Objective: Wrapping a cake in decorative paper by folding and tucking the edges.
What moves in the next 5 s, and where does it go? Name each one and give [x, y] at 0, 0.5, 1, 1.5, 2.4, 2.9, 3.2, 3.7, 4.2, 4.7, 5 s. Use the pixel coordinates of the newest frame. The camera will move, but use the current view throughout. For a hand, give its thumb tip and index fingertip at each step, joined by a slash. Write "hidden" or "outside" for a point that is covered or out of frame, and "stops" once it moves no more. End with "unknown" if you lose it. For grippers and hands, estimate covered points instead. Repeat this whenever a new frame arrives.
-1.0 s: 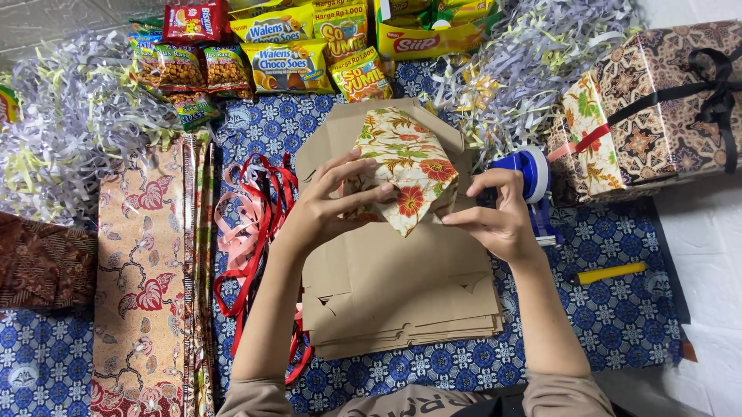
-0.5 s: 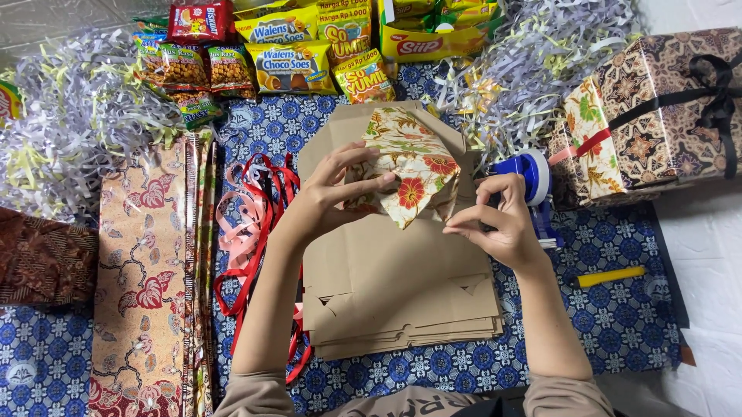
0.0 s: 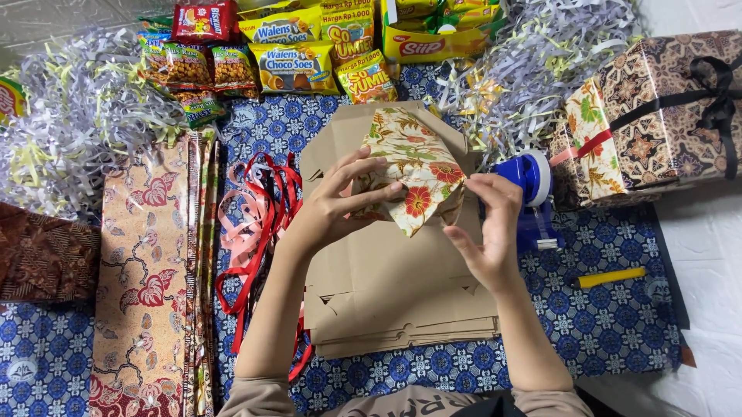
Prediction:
cake wrapped in floral paper: [412, 166] [412, 167] [410, 163] [406, 160] [401, 158] [400, 158] [400, 157] [403, 154] stops
left hand: [388, 213]/[400, 190] [388, 214]/[399, 192] [389, 208]/[400, 180] [389, 198]/[391, 167] [386, 194]/[349, 140] [387, 191]/[354, 138] [387, 190]/[352, 138] [405, 195]/[403, 193] [392, 187]/[394, 195] [390, 190]/[391, 200] [398, 194]/[399, 206]
right hand: [447, 227]/[470, 184] [402, 226]/[410, 197] [410, 216]/[402, 205] [409, 207]/[404, 210] [398, 236]/[403, 201] [402, 201]/[402, 185] [401, 195]/[404, 194] [406, 185]/[407, 193] [410, 188]/[409, 184] [411, 199]/[404, 199] [415, 199]/[408, 196]

